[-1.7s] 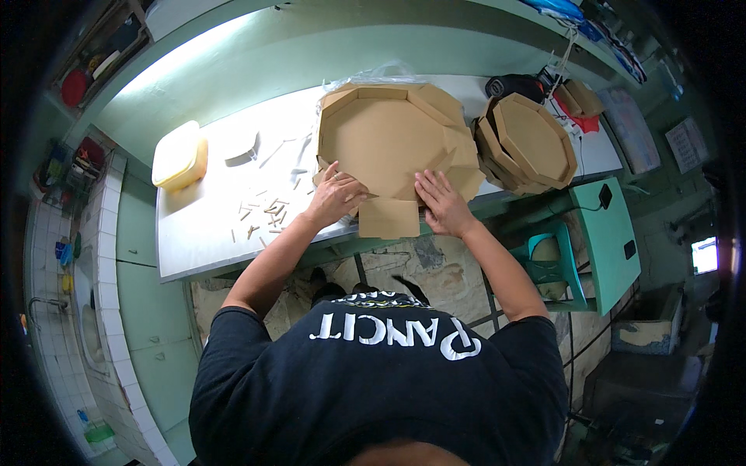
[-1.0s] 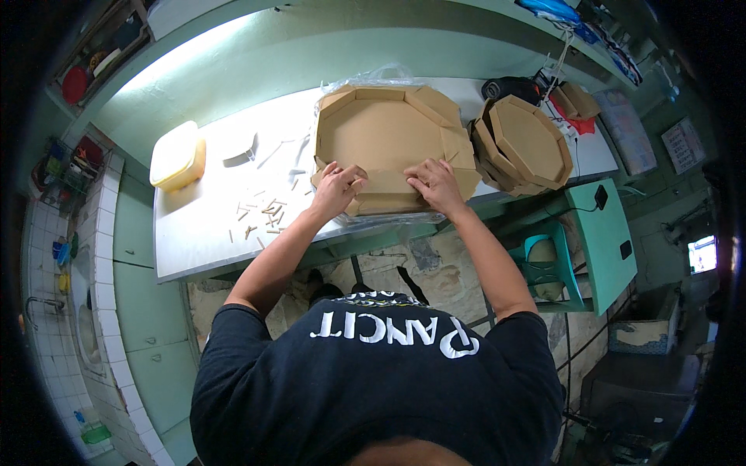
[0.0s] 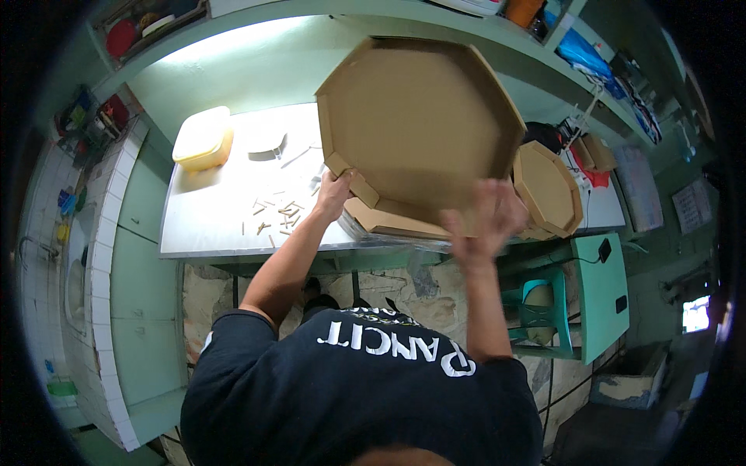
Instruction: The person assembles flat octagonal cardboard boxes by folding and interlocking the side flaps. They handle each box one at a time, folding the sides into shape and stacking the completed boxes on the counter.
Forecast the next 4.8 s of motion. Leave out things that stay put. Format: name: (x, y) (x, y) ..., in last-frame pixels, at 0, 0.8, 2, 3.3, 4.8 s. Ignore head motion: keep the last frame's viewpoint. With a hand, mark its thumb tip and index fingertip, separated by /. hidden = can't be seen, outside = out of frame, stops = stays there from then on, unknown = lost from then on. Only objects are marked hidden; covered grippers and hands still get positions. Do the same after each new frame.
octagonal brown cardboard box: (420, 126) (434, 162) (417, 171) (425, 165) (452, 155)
left hand: (354, 167)/(356, 161) (369, 174)/(369, 167) (390, 218)/(390, 214) (392, 216)/(391, 207) (373, 179)/(373, 168)
right hand: (447, 211)/(483, 181) (474, 214)/(480, 204) (440, 220)/(441, 218) (427, 230)/(431, 224) (517, 221)/(504, 215)

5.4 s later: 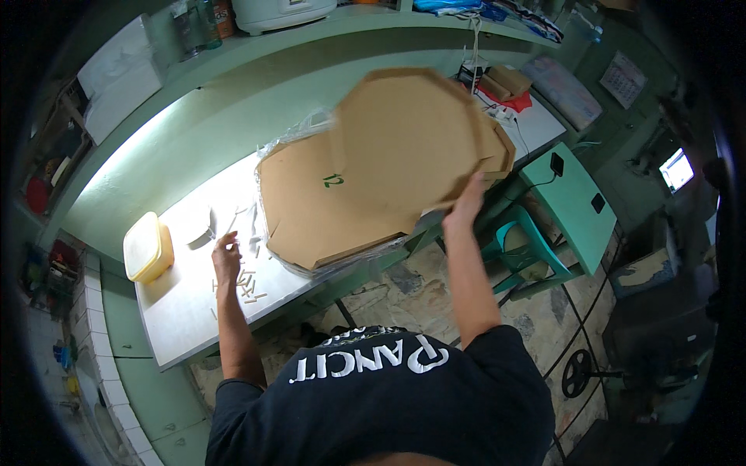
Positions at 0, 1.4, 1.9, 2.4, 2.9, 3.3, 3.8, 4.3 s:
octagonal brown cardboard box: (408, 140) (469, 131) stops
octagonal brown cardboard box: (326, 192) (332, 187) (308, 118) (322, 151) (326, 119) (297, 133) (324, 162) (326, 195)
left hand: (238, 243)/(234, 231) (253, 201)/(256, 195) (229, 172)/(225, 163) (232, 167)/(239, 160) (266, 135)/(248, 133) (255, 128)/(216, 101) (254, 193)/(249, 171) (269, 215)/(257, 211)
right hand: (479, 173)/(471, 168) (408, 145)/(397, 139) (409, 83)/(413, 79) (410, 122)/(405, 117) (402, 105)/(436, 84) (365, 146)/(368, 101) (398, 141)/(427, 113) (386, 210)/(363, 201)

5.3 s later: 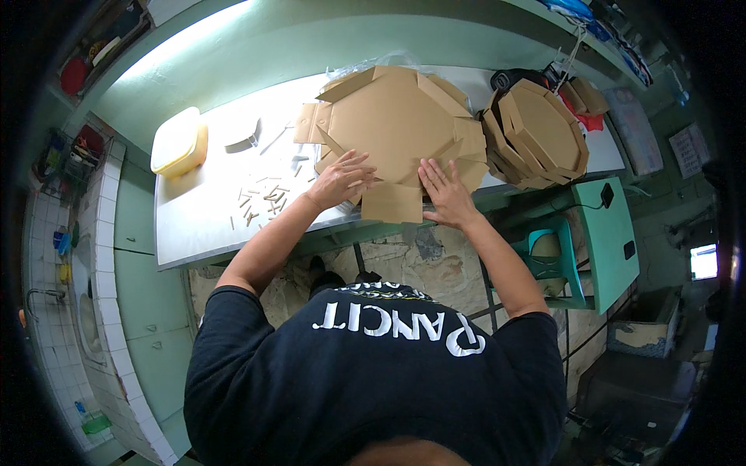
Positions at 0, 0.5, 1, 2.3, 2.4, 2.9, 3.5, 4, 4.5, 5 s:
octagonal brown cardboard box: (390, 134) (390, 126) (391, 102) (419, 133) (413, 136) (395, 140) (392, 133) (388, 134) (390, 124) (396, 92)
left hand: (371, 189)/(369, 179) (376, 164)/(371, 164) (370, 166)/(363, 157) (330, 147)/(335, 142) (320, 145)/(330, 143) (285, 152)/(280, 147) (363, 191)/(363, 184) (361, 198)/(366, 187) (369, 177)/(366, 171) (357, 168)/(345, 164)
right hand: (423, 206)/(422, 169) (414, 165)/(421, 163) (412, 177)/(412, 170) (476, 164)/(480, 154) (469, 165)/(472, 155) (462, 173)/(467, 160) (427, 178)/(423, 168) (422, 201)/(422, 170) (413, 175)/(417, 168) (411, 180)/(408, 174)

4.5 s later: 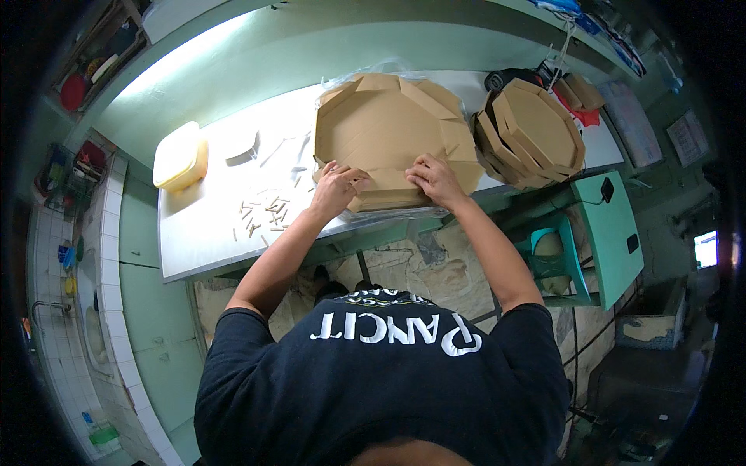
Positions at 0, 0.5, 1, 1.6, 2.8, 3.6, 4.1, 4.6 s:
octagonal brown cardboard box: (385, 132) (388, 100) (382, 100) (419, 119) (389, 146) (386, 140) stops
left hand: (366, 185)/(364, 179) (354, 177)/(342, 173) (331, 159)/(329, 152) (345, 161)/(346, 151) (351, 195)/(356, 178) (363, 197)/(365, 188) (367, 177)/(365, 173) (372, 193)/(369, 181)
right hand: (409, 181)/(414, 173) (407, 186)/(405, 179) (439, 173)/(469, 143) (485, 183)/(481, 174) (442, 190)/(441, 182) (421, 209)/(420, 175) (411, 174)/(416, 168) (411, 192)/(410, 181)

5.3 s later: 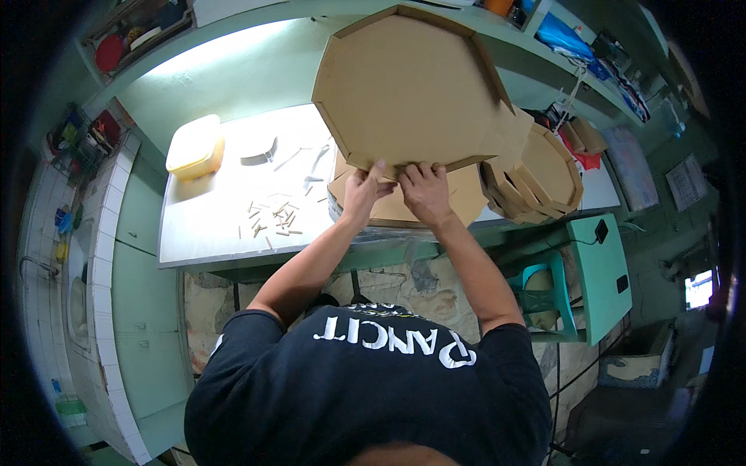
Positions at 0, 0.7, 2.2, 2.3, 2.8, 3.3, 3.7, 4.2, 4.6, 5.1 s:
octagonal brown cardboard box: (408, 93) (435, 144) (396, 162) (396, 160) (396, 160) (396, 156) (395, 158) (397, 119) (422, 130) (430, 151)
left hand: (373, 164)/(378, 166) (364, 167)/(361, 160) (368, 210)/(368, 206) (368, 205)/(366, 203) (365, 208)/(366, 202) (370, 186)/(368, 185) (373, 210)/(371, 202) (369, 183)/(369, 182) (358, 178)/(360, 168) (357, 176)/(363, 175)
right hand: (406, 185)/(405, 176) (499, 190)/(514, 173) (429, 211)/(426, 202) (426, 210)/(423, 201) (416, 228)/(421, 198) (410, 206)/(414, 195) (411, 218)/(413, 211) (392, 207)/(392, 199) (478, 196)/(498, 173) (495, 213)/(501, 198)

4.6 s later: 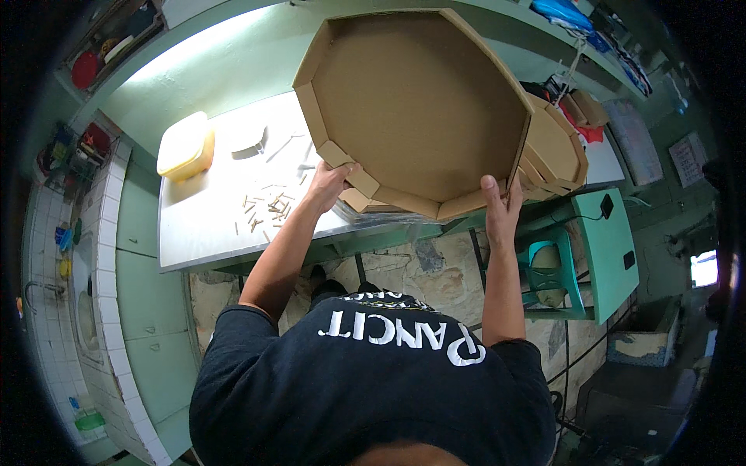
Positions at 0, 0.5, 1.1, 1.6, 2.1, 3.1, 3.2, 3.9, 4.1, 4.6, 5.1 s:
octagonal brown cardboard box: (414, 111) (424, 133) (389, 145) (518, 119) (568, 109) (559, 134) stops
octagonal brown cardboard box: (469, 164) (469, 164) (469, 164) (469, 164) (469, 164) (403, 148) (403, 148) (395, 103) (404, 33) (423, 114) (410, 62)
left hand: (352, 164)/(353, 153) (350, 162)/(357, 159) (311, 162)/(323, 161) (283, 171)/(270, 162) (299, 154)/(298, 169) (331, 139)/(332, 138) (330, 137)/(332, 135) (250, 101)/(300, 102) (261, 90)/(303, 83) (337, 114)/(339, 106) (339, 81)/(314, 67)
right hand: (480, 179)/(500, 153) (498, 195)/(504, 178) (465, 190)/(463, 185) (553, 189)/(547, 179) (588, 164)/(585, 159) (467, 155)/(475, 157) (471, 153)/(477, 155) (507, 83)/(502, 78) (540, 69)/(533, 64) (510, 131)/(506, 123) (496, 105)/(545, 93)

